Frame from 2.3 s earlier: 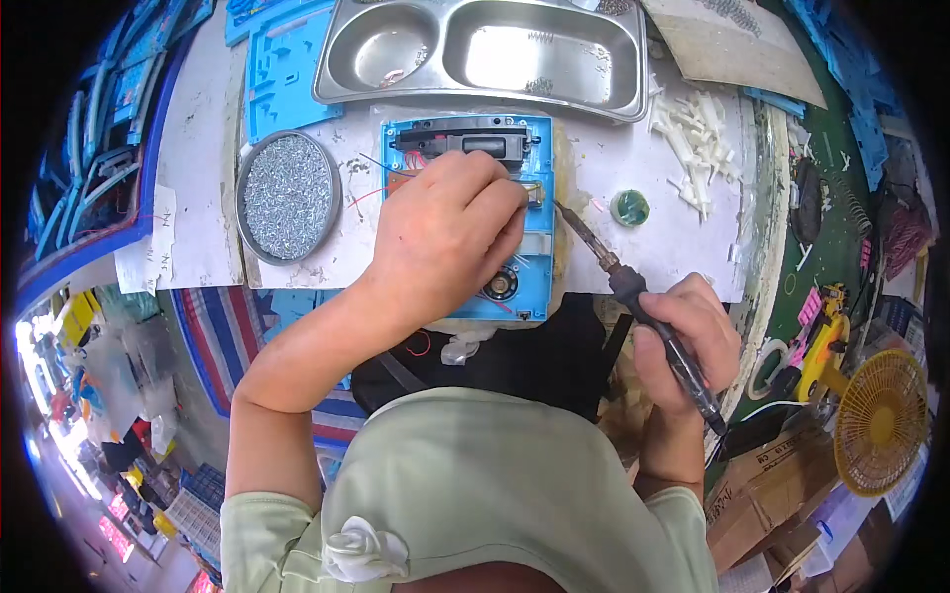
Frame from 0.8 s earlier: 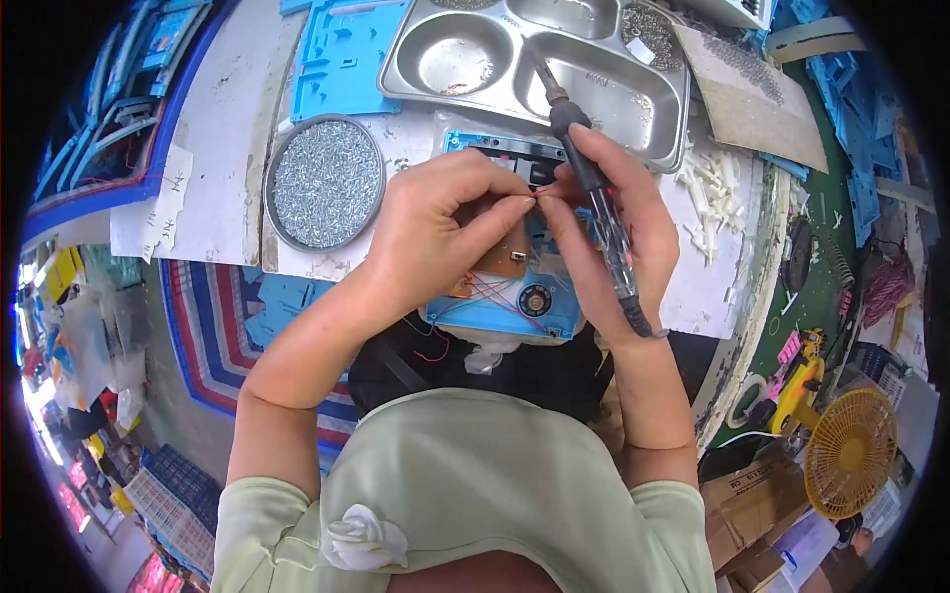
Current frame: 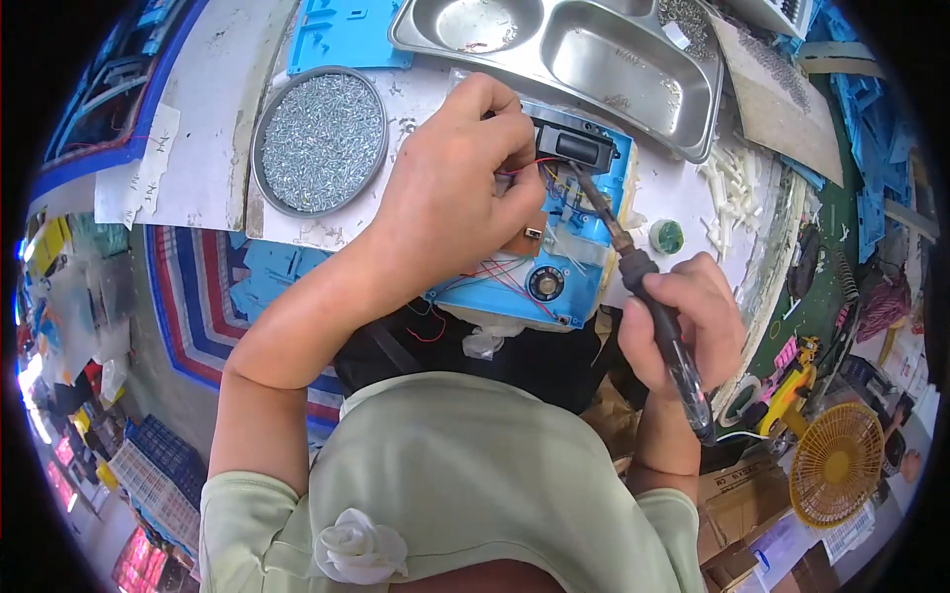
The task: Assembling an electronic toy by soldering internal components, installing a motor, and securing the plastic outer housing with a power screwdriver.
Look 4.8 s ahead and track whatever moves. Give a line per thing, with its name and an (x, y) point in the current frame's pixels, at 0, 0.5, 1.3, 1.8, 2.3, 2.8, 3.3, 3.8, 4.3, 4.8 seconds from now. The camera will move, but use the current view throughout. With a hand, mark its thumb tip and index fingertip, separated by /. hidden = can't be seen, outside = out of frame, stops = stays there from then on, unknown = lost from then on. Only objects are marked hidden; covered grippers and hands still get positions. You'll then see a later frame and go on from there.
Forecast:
soldering iron: (644, 282) (630, 275) (632, 269) (636, 272) (634, 268) (645, 276) (642, 275) (633, 262) (637, 270) (652, 282)
right hand: (624, 289)/(652, 272) (614, 279)/(630, 267) (614, 273)/(633, 256) (623, 280)/(642, 265) (620, 274)/(639, 258) (630, 284)/(652, 268) (627, 284)/(646, 270) (618, 270)/(639, 253) (622, 279)/(643, 261) (637, 294)/(662, 277)

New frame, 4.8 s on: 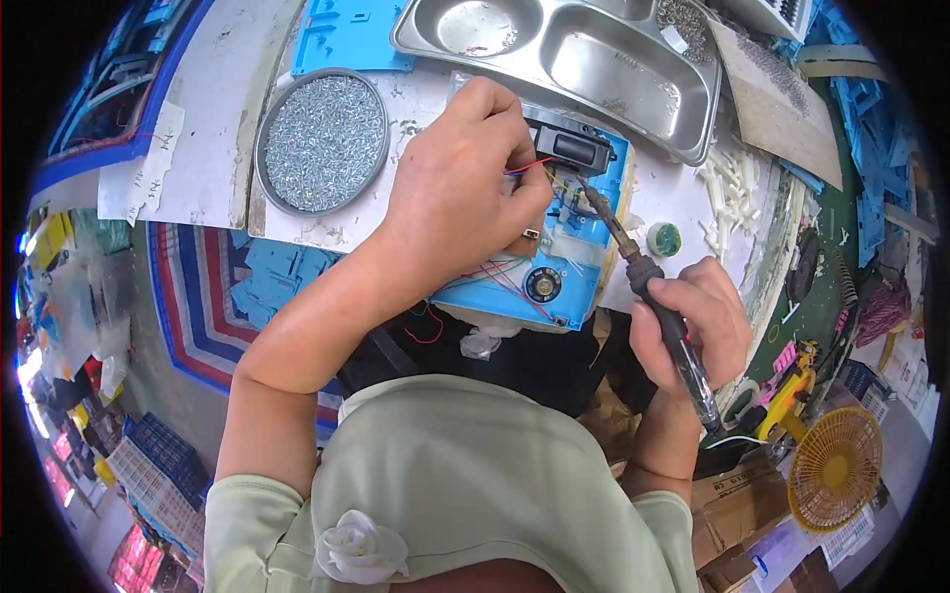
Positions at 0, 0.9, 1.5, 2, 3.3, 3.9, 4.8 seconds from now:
soldering iron: (649, 283) (624, 185) (662, 264) (643, 360) (643, 358) (639, 353) (654, 355)
left hand: (526, 168)/(511, 159) (554, 232)/(550, 220) (547, 237)/(552, 228) (529, 262)/(545, 251) (529, 266)/(543, 257) (522, 269)/(541, 260) (507, 266)/(536, 255)
right hand: (634, 296)/(658, 278) (589, 230)/(623, 167) (627, 272)/(672, 238) (625, 369)/(640, 353) (627, 366)/(644, 348) (624, 357)/(638, 342) (641, 358)/(658, 343)

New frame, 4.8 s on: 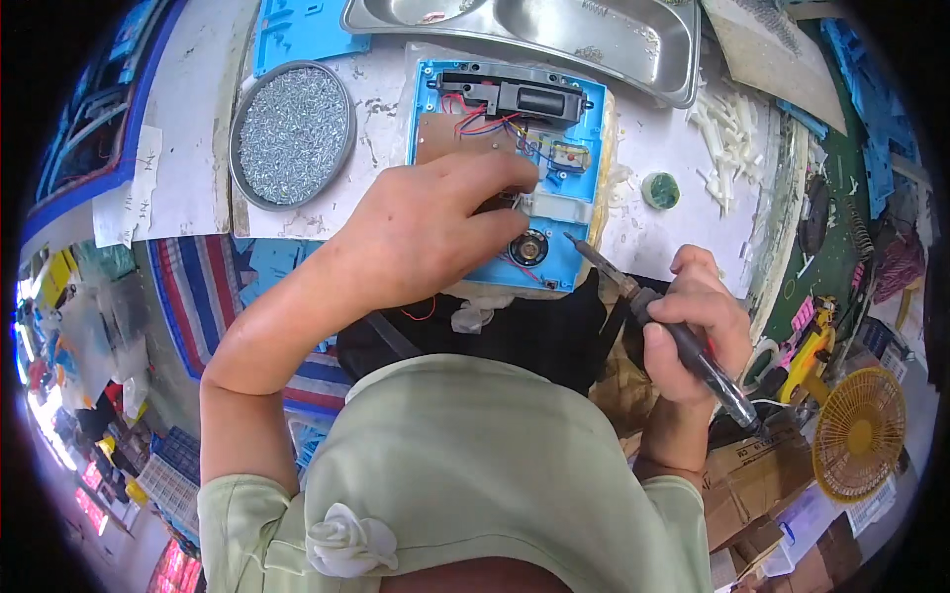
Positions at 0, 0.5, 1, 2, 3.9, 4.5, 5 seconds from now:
soldering iron: (656, 316) (844, 366) (854, 329) (864, 243) stops
blue plastic housing cover: hidden hidden hidden hidden hidden (692, 143) (558, 159)
left hand: (490, 233)/(518, 218) (465, 233)/(500, 215) (419, 209)/(428, 192) (534, 197)/(557, 161) (556, 141)/(577, 118) (543, 151)/(604, 7) (481, 197)/(458, 107)
right hand: (643, 320)/(659, 303) (845, 362)/(852, 353) (860, 286)/(857, 271) (593, 164)/(609, 173) unknown

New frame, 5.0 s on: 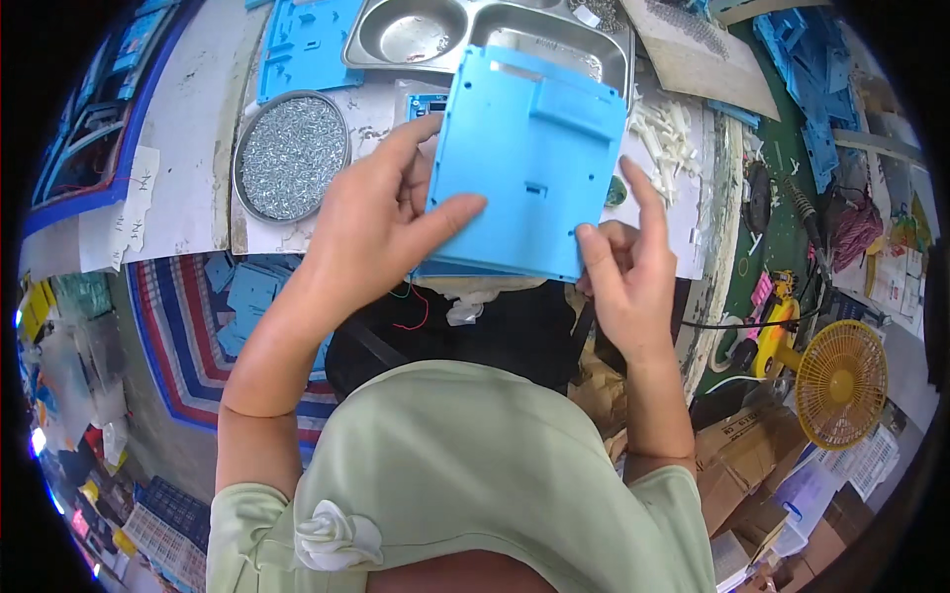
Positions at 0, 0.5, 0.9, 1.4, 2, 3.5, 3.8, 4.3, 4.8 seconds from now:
blue plastic housing cover: (524, 166) (483, 181) (486, 178) (481, 180) stops
left hand: (463, 203)/(440, 131) (436, 219)/(418, 142) (427, 222)/(407, 157) (421, 228)/(405, 179) (415, 273)/(414, 174) (370, 147)/(362, 140) (376, 152)/(371, 146) (408, 131)/(411, 120) (395, 128)/(405, 115)
right hand: (579, 230)/(621, 166) (540, 218)/(546, 161) (551, 248)/(558, 200) (542, 231)/(538, 188) (522, 255)/(520, 186) (564, 105)/(565, 100) (552, 109)/(555, 99) (616, 197)/(621, 187) (549, 187)/(557, 173)

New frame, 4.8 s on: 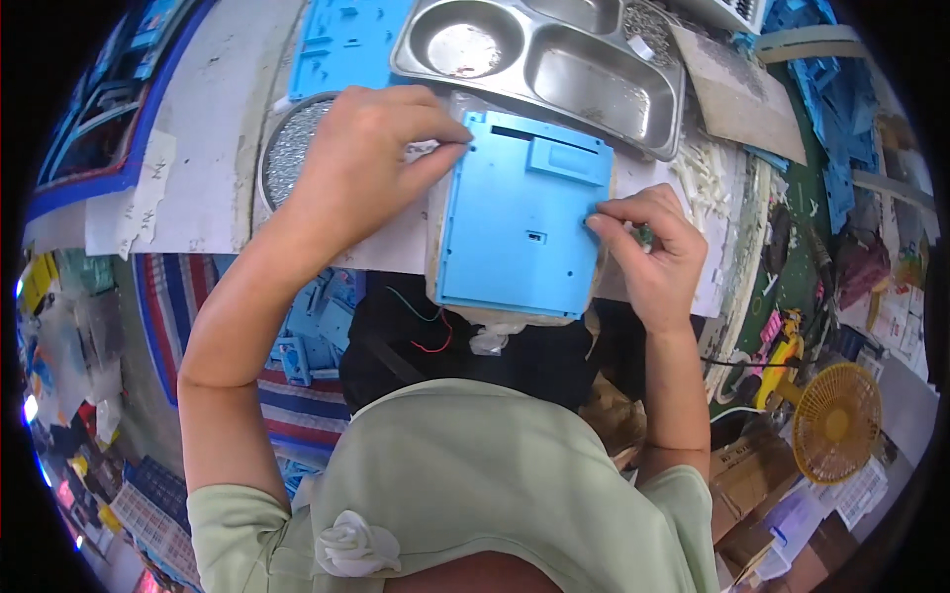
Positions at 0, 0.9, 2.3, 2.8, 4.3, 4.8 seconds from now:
gray power screwdriver: hidden hidden outside (800, 362) (795, 376) (708, 440)
left hand: (444, 149)/(456, 136) (535, 266)/(553, 259) (347, 148)/(344, 139) (517, 280)/(518, 262) (492, 244)/(495, 232) (512, 261)/(500, 247)
right hand: (592, 224)/(602, 212) (580, 238)/(586, 223) unknown

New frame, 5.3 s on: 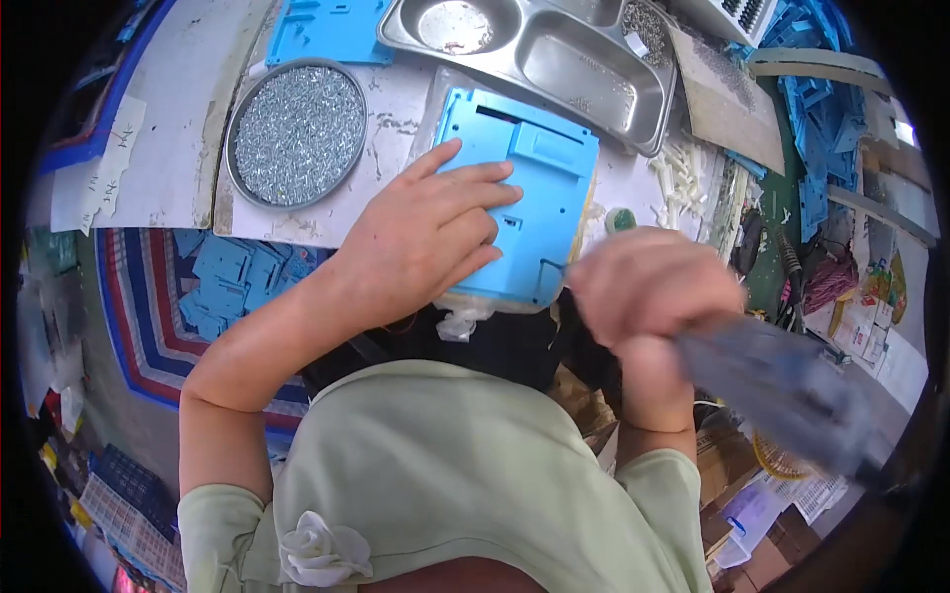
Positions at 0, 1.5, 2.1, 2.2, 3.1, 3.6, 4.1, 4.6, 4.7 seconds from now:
gray power screwdriver: (742, 371) (758, 240) (661, 13) (646, 15) (666, 211) (617, 258) (542, 289) (558, 383) (548, 398)
left hand: (487, 252)/(480, 234) (476, 244)/(463, 229) (461, 237)/(461, 231) (464, 237)/(462, 232) (446, 222)/(435, 208) (337, 147)/(321, 134) (324, 132)/(298, 134) (427, 281)/(411, 261) (431, 285)/(414, 265)
right hand: (593, 328)/(636, 313) (772, 386)/(745, 242) outside/(529, 1) outside/(513, 18) (728, 302)/(629, 146) (570, 288)/(547, 170) (370, 283)/(410, 229) (565, 506)/(541, 324) (552, 507)/(527, 333)

